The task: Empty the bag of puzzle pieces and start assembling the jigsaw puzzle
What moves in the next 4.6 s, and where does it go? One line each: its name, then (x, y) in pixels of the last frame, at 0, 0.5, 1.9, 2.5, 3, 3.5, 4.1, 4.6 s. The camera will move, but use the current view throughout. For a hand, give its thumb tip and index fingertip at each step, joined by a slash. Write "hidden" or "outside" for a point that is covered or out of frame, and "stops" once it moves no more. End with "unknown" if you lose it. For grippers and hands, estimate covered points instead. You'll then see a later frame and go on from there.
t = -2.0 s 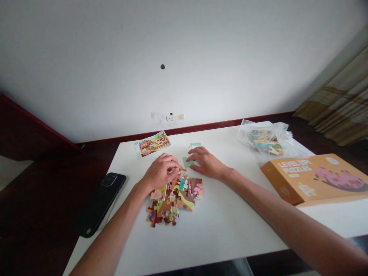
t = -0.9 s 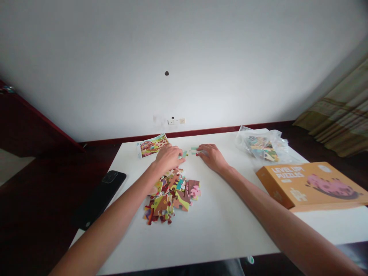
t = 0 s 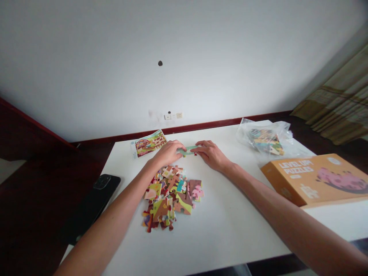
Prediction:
mint green puzzle piece with yellow tabs: hidden hidden (198, 152) (199, 155) (206, 167) stops
left hand: (181, 154)/(187, 152) (179, 155)/(188, 152) (178, 151)/(186, 148) (176, 148)/(186, 147) (176, 159)/(182, 152) (184, 171)/(190, 165) (166, 168)/(168, 159) (158, 176)/(163, 178)
right hand: (198, 151)/(190, 151) (187, 168)/(178, 169) (201, 147)/(196, 145) (198, 157)/(196, 150) (206, 147)/(198, 147) (203, 153)/(197, 150) (206, 156)/(197, 151) (200, 155)/(195, 153)

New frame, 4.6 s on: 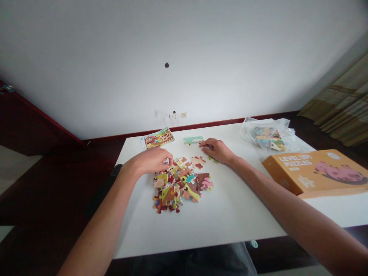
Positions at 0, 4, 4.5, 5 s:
left hand: (167, 166)/(171, 168) (159, 174)/(159, 176) (160, 167)/(160, 165) (156, 154)/(157, 155)

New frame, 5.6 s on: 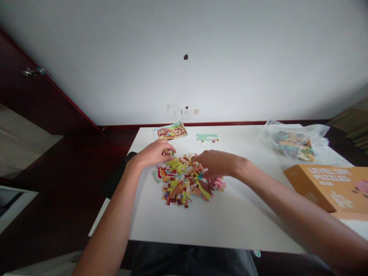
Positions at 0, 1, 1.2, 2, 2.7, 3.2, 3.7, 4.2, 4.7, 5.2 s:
mint green puzzle piece with yellow tabs: (237, 171) (237, 171) (237, 171) (237, 171) (237, 149) (237, 151) (235, 156) stops
mint green puzzle piece: hidden (205, 139) (218, 139) hidden hidden hidden (204, 138) stops
yellow-green patterned puzzle piece: (169, 153) (185, 143) (185, 146) (185, 146) (186, 146) (186, 146) (187, 147) (194, 143) (196, 144) (197, 145)
left hand: (173, 157)/(175, 154) (184, 146)/(184, 142) (185, 149)/(186, 145) (183, 150)/(185, 140) (185, 150)/(184, 141) (186, 150)/(185, 141) (185, 151)/(185, 145) (194, 146)/(194, 141) (197, 147)/(196, 144) (195, 147)/(196, 143)
right hand: (207, 175)/(197, 169) (206, 146)/(200, 138) (219, 145)/(215, 140) unknown

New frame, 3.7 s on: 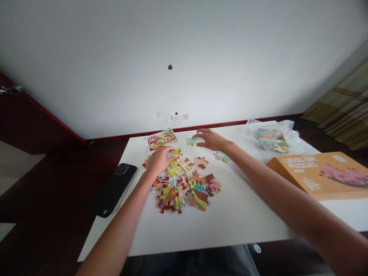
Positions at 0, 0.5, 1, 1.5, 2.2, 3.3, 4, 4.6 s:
mint green puzzle piece: (193, 142) (195, 142) (193, 141) (193, 140) (204, 138) stops
yellow-green patterned puzzle piece: (177, 153) (184, 148) (186, 149) (186, 149) (194, 150) (191, 148) stops
left hand: (176, 157)/(176, 151) (184, 151)/(183, 146) (186, 151)/(186, 148) (185, 151)/(186, 148) (192, 154)/(194, 148) (189, 149)/(192, 146) (188, 149)/(192, 146) (188, 148)/(189, 143)
right hand: (197, 144)/(193, 139) (203, 143)/(197, 141) (200, 142)/(196, 140) (200, 141)/(196, 140) (208, 138)/(203, 136) (207, 136)/(202, 136) stops

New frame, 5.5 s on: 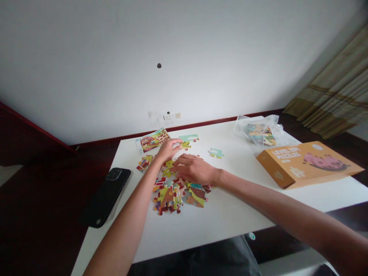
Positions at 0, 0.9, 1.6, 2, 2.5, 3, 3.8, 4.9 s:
mint green puzzle piece with yellow tabs: (216, 153) (216, 153) hidden hidden hidden hidden hidden (195, 134)
yellow-green puzzle piece: hidden (185, 168) (197, 143) stops
left hand: (181, 146)/(184, 142) (181, 148)/(186, 145) (188, 149)/(194, 135) (189, 151)/(190, 141) (182, 148)/(180, 139) (185, 146)/(185, 138) (186, 147)/(188, 142) (184, 147)/(185, 145)
right hand: (179, 174)/(173, 173) (179, 175)/(180, 173) (199, 143)/(197, 134) (200, 140)/(196, 136) (202, 145)/(196, 143) (201, 145)/(198, 141) (201, 145)/(197, 141) (200, 132)/(195, 129)

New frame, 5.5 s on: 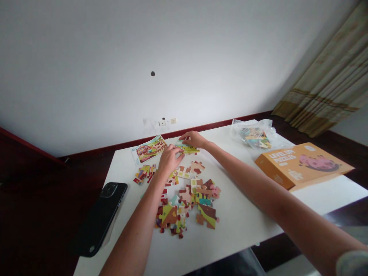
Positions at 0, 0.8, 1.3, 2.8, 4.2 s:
left hand: (183, 154)/(184, 152) (183, 154)/(184, 153) (184, 154)/(185, 153) (180, 161)/(185, 153) (173, 164)/(179, 156)
right hand: (184, 142)/(180, 140) (186, 142)/(180, 143) (200, 131)/(193, 131) (203, 149)/(199, 151) (184, 169)/(183, 166)

